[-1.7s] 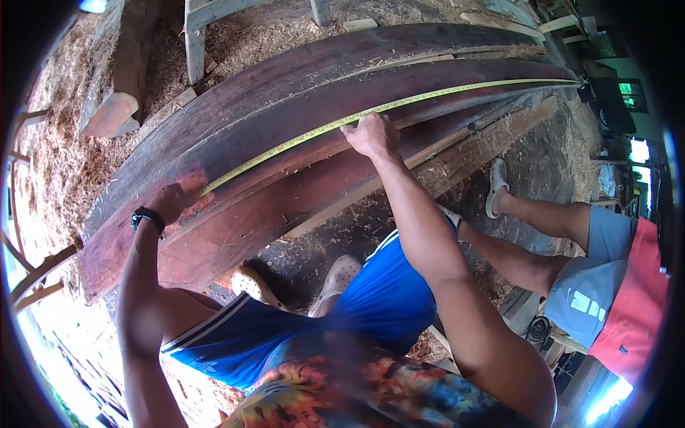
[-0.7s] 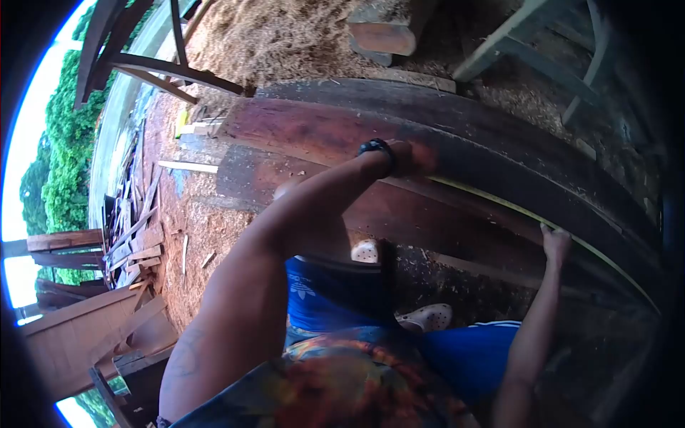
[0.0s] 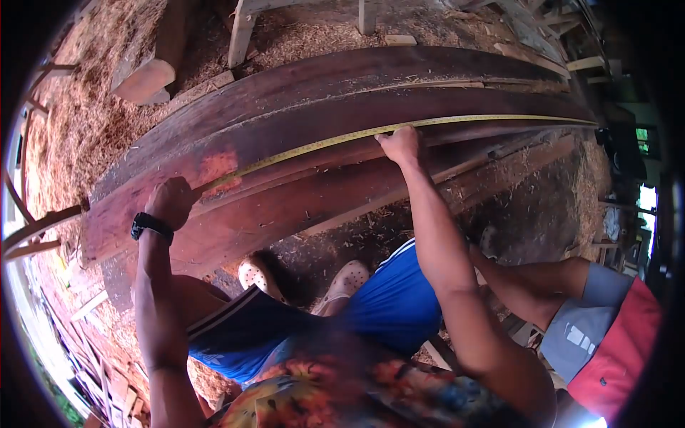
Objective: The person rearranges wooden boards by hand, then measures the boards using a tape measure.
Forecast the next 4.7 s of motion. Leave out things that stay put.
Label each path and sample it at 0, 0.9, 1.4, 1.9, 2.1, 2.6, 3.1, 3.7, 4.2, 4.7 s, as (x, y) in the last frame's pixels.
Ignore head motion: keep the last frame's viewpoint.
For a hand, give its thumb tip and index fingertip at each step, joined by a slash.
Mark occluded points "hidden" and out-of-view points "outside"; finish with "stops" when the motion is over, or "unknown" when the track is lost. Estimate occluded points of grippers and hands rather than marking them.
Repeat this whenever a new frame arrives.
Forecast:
yellow tape measure: (197, 192) (189, 174) (188, 174) (191, 178) (204, 192) (203, 227) (266, 216) (254, 225) (279, 232) (344, 176)
left hand: (194, 193)/(194, 193) (194, 172)/(179, 178) (192, 173)/(177, 178) (190, 180)/(179, 183) (197, 198)/(189, 198) (211, 223)/(211, 217) (251, 226)/(248, 221) (264, 225)/(258, 222) (287, 204)/(290, 203) (173, 196)/(175, 200)
right hand: (377, 134)/(394, 136) (378, 138)/(393, 142) (377, 138)/(390, 143) (397, 128)/(400, 132) (448, 122)/(443, 121) (474, 125)/(474, 120) (498, 131)/(499, 134) (482, 132)/(478, 130) (291, 206)/(297, 169) (343, 188)/(336, 170)

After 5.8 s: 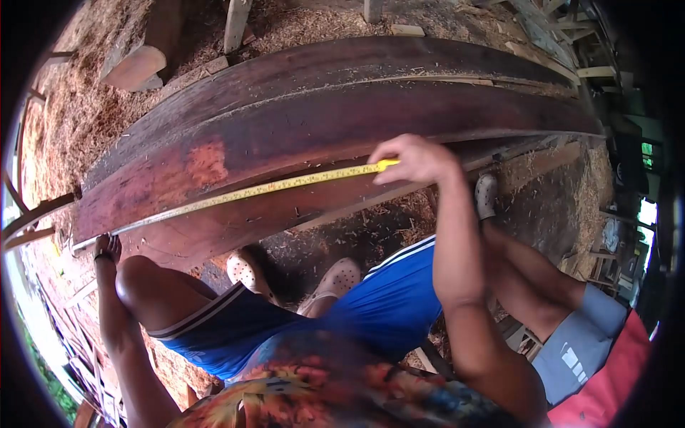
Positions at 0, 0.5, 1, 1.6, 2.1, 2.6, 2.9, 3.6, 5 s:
yellow tape measure: (387, 165) (425, 138) (425, 132) (423, 129) (423, 128) (424, 127) (422, 128) (423, 125) (413, 132)
left hand: (101, 252)/(104, 254) (155, 179)/(152, 177) (274, 249)/(265, 233) (269, 238)/(263, 221) (267, 238)/(262, 219) (265, 237)/(260, 219) (265, 238)/(258, 220) (261, 235)/(255, 218) (273, 235)/(271, 210)
right hand: (382, 181)/(377, 162) (419, 149)/(415, 131) (417, 141)/(414, 123) (417, 137)/(413, 119) (417, 137)/(414, 120) (417, 136)/(413, 119) (417, 135)/(413, 118) (418, 134)/(414, 117) (409, 142)/(402, 129)

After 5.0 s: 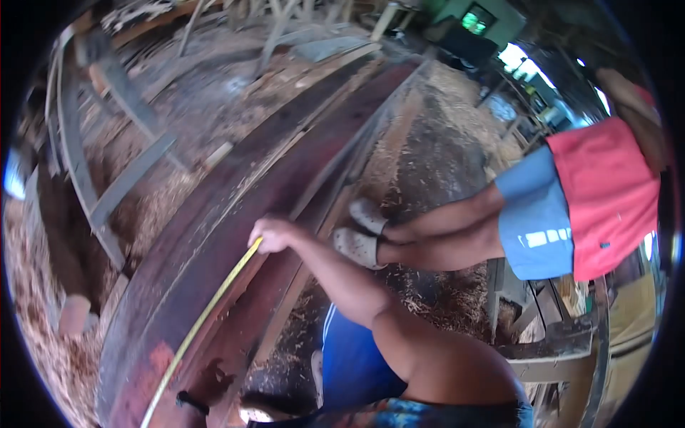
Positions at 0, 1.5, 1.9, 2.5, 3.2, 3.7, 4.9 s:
yellow tape measure: (258, 242) (197, 334) (207, 322) (207, 310) (224, 289) (219, 323) (254, 346)
left hand: (235, 378)/(224, 363) (125, 379)/(128, 373) (90, 388)/(88, 376) (127, 343)/(142, 333) (134, 315)/(154, 310) (205, 320)/(212, 320) (147, 328)/(151, 327)
right hand: (261, 251)/(251, 246) (204, 344)/(199, 334) (210, 334)/(208, 323) (204, 325)/(198, 307) (217, 298)/(211, 282) (215, 327)/(209, 302) (248, 360)/(254, 353)

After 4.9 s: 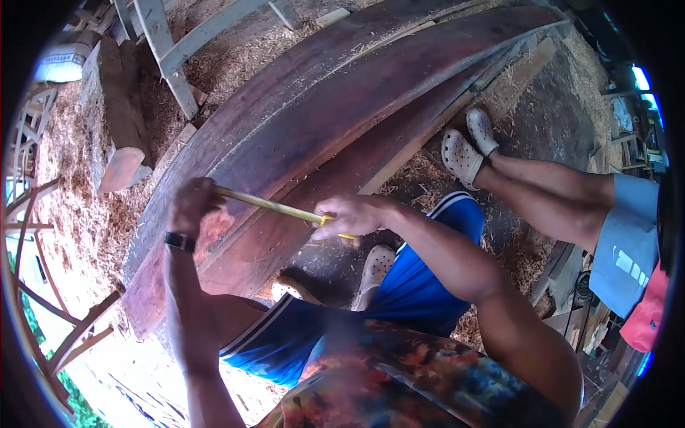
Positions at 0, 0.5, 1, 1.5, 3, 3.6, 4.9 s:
yellow tape measure: (330, 224) (367, 237) (372, 255) (375, 257) (372, 259) (238, 280) (157, 363)
left hand: (205, 181)/(210, 181) (191, 178)/(189, 182) (203, 182)/(198, 185) (200, 185)/(195, 188) (205, 183)/(198, 183) (212, 260)/(226, 248) (150, 356)/(158, 359)
right hand: (319, 239)/(326, 232) (350, 221)/(356, 230) (359, 239)/(358, 245) (357, 241)/(363, 248) (358, 242)/(359, 248) (209, 284)/(216, 273) (363, 218)/(365, 207)

